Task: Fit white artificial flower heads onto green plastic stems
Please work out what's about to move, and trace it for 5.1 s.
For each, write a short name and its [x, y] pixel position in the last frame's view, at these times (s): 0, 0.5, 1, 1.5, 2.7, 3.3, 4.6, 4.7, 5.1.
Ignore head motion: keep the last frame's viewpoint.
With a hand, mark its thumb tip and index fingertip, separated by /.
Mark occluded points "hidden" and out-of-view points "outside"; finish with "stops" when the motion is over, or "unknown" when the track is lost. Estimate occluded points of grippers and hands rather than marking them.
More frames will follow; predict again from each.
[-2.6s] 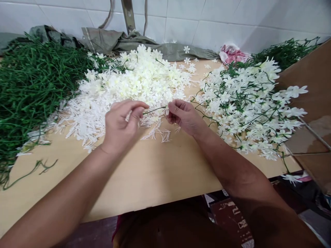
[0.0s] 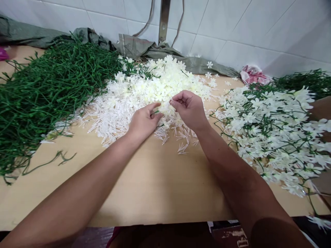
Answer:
green forked plastic stem: [156, 112] [154, 112] [154, 111] [156, 113] [155, 111] [155, 111] [159, 123] stops
white artificial flower head: [168, 105] [166, 106] [164, 109] stops
left hand: [163, 115]/[161, 106] [163, 111]/[159, 114] [160, 112]/[155, 116] [161, 115]/[162, 115] [163, 113]/[160, 112] [162, 113]/[158, 112] [167, 107]/[154, 121] stops
right hand: [170, 102]/[173, 103] [170, 105]/[171, 107] [169, 108]/[167, 113] [168, 107]/[166, 113] [158, 114]/[166, 112] [155, 117]/[165, 113] [164, 110]/[170, 116] stops

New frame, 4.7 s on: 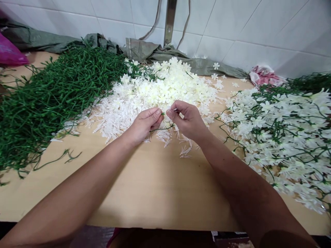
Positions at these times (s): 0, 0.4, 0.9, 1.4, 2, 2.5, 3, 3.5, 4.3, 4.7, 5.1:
green forked plastic stem: [161, 126] [162, 127] [164, 129] [163, 133] [163, 128] [164, 125] [163, 126] [163, 129] stops
white artificial flower head: hidden hidden hidden hidden [175, 129] [173, 130] [172, 136] [173, 135] [172, 132] [170, 133] [170, 136]
white artificial flower head: [167, 112] [166, 112] [166, 115] [166, 119] [168, 112] [167, 113] [166, 113] [167, 116] [166, 114] [166, 114] [166, 118]
left hand: [169, 110]/[156, 123] [169, 110]/[157, 123] [170, 116]/[158, 127] [170, 121]/[160, 130] [167, 113]/[162, 124] [168, 112]/[160, 124] [165, 110]/[159, 122] [168, 115]/[158, 125] [167, 110]/[161, 124] [164, 113]/[158, 124] [165, 116]/[159, 126]
right hand: [167, 112]/[172, 118] [167, 113]/[172, 119] [160, 121]/[170, 121] [161, 124]/[171, 124] [163, 117]/[170, 118] [165, 115]/[172, 121] [164, 115]/[173, 121] [159, 124]/[172, 123] [165, 119]/[170, 121] [163, 120]/[169, 122] [164, 122]/[169, 123]

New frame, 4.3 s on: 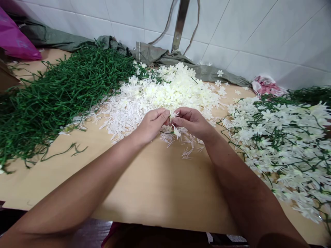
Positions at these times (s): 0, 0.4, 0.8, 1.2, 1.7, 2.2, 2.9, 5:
green forked plastic stem: [168, 130] [166, 129] [166, 130] [168, 129] [168, 123] [170, 111] [193, 137] hidden
white artificial flower head: [177, 133] [175, 134] [174, 137] [177, 134] [175, 133] [185, 122] hidden hidden
white artificial flower head: [172, 115] [172, 116] [171, 119] [173, 114] [173, 111] [192, 105] hidden hidden
left hand: [173, 111]/[167, 125] [171, 114]/[164, 125] [171, 117]/[164, 127] [173, 112]/[166, 124] [169, 114]/[168, 122] [162, 108]/[164, 111] [189, 132]/[185, 129] [225, 194]/[225, 182]
right hand: [172, 120]/[175, 122] [169, 121]/[174, 123] [170, 123]/[174, 125] [171, 118]/[176, 121] [175, 108]/[177, 117] [197, 103]/[199, 110] [200, 141]/[199, 148] [214, 143]/[178, 154]

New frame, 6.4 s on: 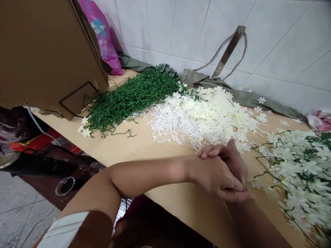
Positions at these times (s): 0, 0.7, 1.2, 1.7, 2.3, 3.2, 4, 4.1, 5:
green forked plastic stem: hidden hidden [139, 82] [192, 110] [179, 106] [181, 103] [181, 103] [177, 103] [189, 125]
left hand: [259, 215]/[223, 197] [146, 107]/[140, 106] [142, 80]/[141, 84] [189, 107]/[192, 105] [177, 105]/[177, 103] [183, 108]/[178, 110] [178, 100]/[182, 110] [175, 99]/[179, 106] [201, 126]/[199, 124]
right hand: [242, 160]/[196, 154] [199, 152]/[199, 160] [196, 154]/[198, 163] [203, 149]/[203, 146] [183, 129]/[177, 124] [201, 131]/[199, 133] [211, 125]/[213, 124] [210, 122]/[212, 123] [207, 122]/[209, 123]

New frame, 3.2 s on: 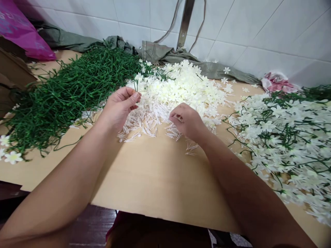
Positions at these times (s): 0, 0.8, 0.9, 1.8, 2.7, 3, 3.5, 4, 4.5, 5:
green forked plastic stem: [137, 87] [136, 88] [132, 89] [153, 114] [148, 132] [148, 134] [147, 133] [147, 134] [147, 135] [155, 131]
white artificial flower head: hidden [178, 108] [177, 106] [168, 108] [164, 108] [163, 112] [164, 108] [163, 111] [163, 115] [171, 109]
left hand: [141, 94]/[136, 98] [131, 84]/[139, 97] [127, 84]/[134, 92] [166, 112]/[164, 111] [165, 108]/[163, 116] [164, 112]/[156, 120] [164, 112]/[157, 120] [166, 116]/[158, 127] [170, 119]/[156, 130] [163, 114]/[166, 117]
right hand: [171, 117]/[170, 119] [178, 108]/[181, 106] [177, 105]/[180, 105] [170, 106]/[174, 107] [166, 108]/[171, 109] [165, 111]/[164, 109] [169, 111]/[167, 113] [167, 112]/[166, 114] [164, 115]/[166, 117] [170, 110]/[171, 103]

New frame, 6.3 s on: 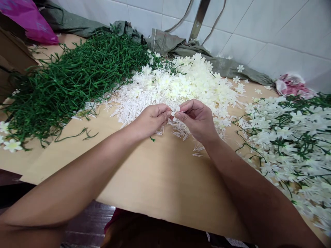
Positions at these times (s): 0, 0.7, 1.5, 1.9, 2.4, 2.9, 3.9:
green forked plastic stem: [154, 134] [153, 134] [177, 103] [157, 103] [144, 84] [149, 107] [157, 123]
white artificial flower head: [174, 112] [175, 116] [192, 105] [189, 106] [141, 106] [154, 118] [164, 131]
white artificial flower head: hidden hidden hidden hidden hidden [190, 93] [172, 104]
left hand: [172, 113]/[168, 120] [174, 115]/[169, 123] [176, 102]/[177, 103] [159, 85]/[164, 90] [151, 81]/[152, 88] [156, 98]/[157, 100] [175, 111]/[168, 109]
right hand: [174, 116]/[182, 115] [174, 118]/[181, 118] [191, 101]/[197, 103] [190, 98]/[193, 105] [180, 114]/[179, 115] [188, 94]/[192, 99] [172, 105]/[178, 106]

